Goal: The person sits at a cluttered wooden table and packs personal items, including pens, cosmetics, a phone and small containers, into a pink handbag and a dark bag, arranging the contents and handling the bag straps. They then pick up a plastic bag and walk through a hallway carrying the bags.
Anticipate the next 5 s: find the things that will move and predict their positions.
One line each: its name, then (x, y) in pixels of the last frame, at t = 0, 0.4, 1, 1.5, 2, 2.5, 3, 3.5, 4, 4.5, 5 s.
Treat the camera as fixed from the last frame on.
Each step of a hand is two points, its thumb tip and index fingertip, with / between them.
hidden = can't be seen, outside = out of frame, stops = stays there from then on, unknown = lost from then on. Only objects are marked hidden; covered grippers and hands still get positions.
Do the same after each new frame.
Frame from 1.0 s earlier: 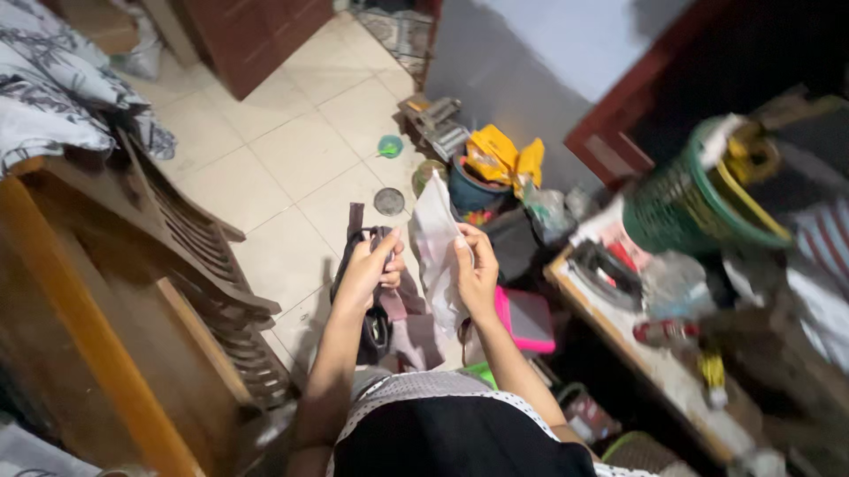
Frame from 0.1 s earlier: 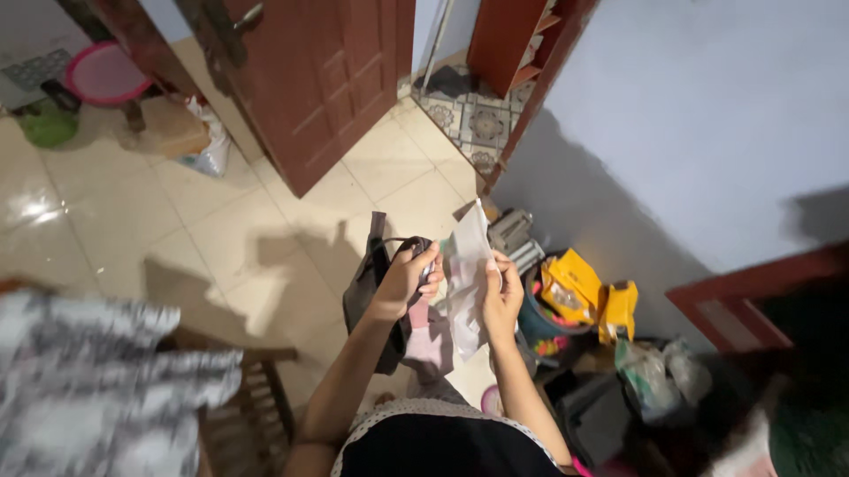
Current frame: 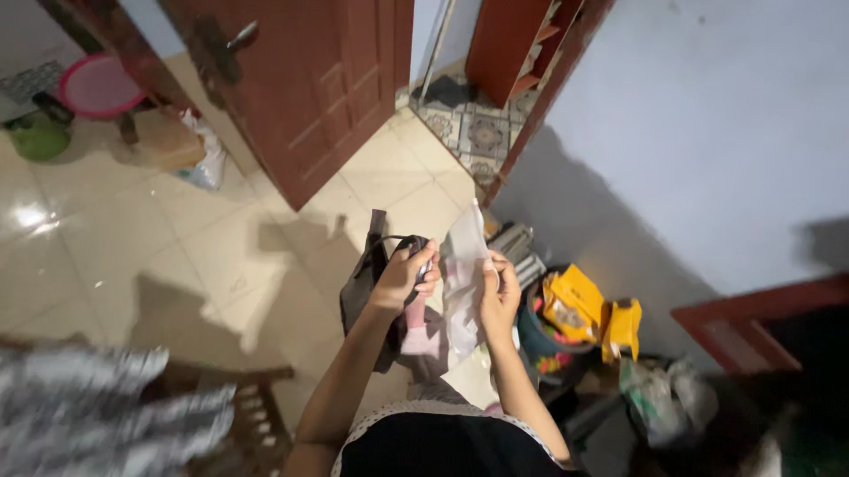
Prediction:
dark bag with straps: (361, 291) (391, 172) (386, 16) outside outside outside outside outside outside outside outside
pink handbag: (421, 334) (427, 178) (415, 50) outside outside outside outside outside outside outside outside
translucent plastic bag: (463, 276) (458, 140) (454, 18) outside outside outside outside outside outside outside outside
left hand: (433, 246)/(433, 265) (421, 107)/(420, 124) outside/(440, 10) outside outside outside outside outside outside outside outside
right hand: (488, 265)/(483, 269) (480, 131)/(477, 136) (472, 12)/(467, 19) outside outside outside outside outside outside outside outside

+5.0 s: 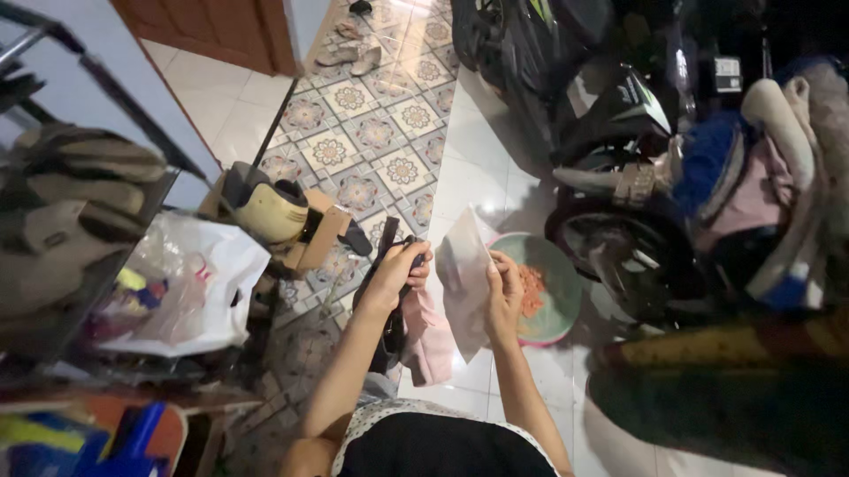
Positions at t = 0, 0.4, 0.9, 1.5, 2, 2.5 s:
dark bag with straps: (382, 325) (390, 157) (403, 48) outside outside outside
pink handbag: (424, 335) (435, 195) (440, 79) outside outside outside
translucent plastic bag: (466, 278) (468, 150) (464, 44) outside outside outside
left hand: (426, 244)/(425, 261) (447, 125)/(445, 138) (448, 20)/(446, 34) outside outside outside
right hand: (492, 267)/(486, 269) (490, 137)/(486, 140) (481, 32)/(478, 36) outside outside outside

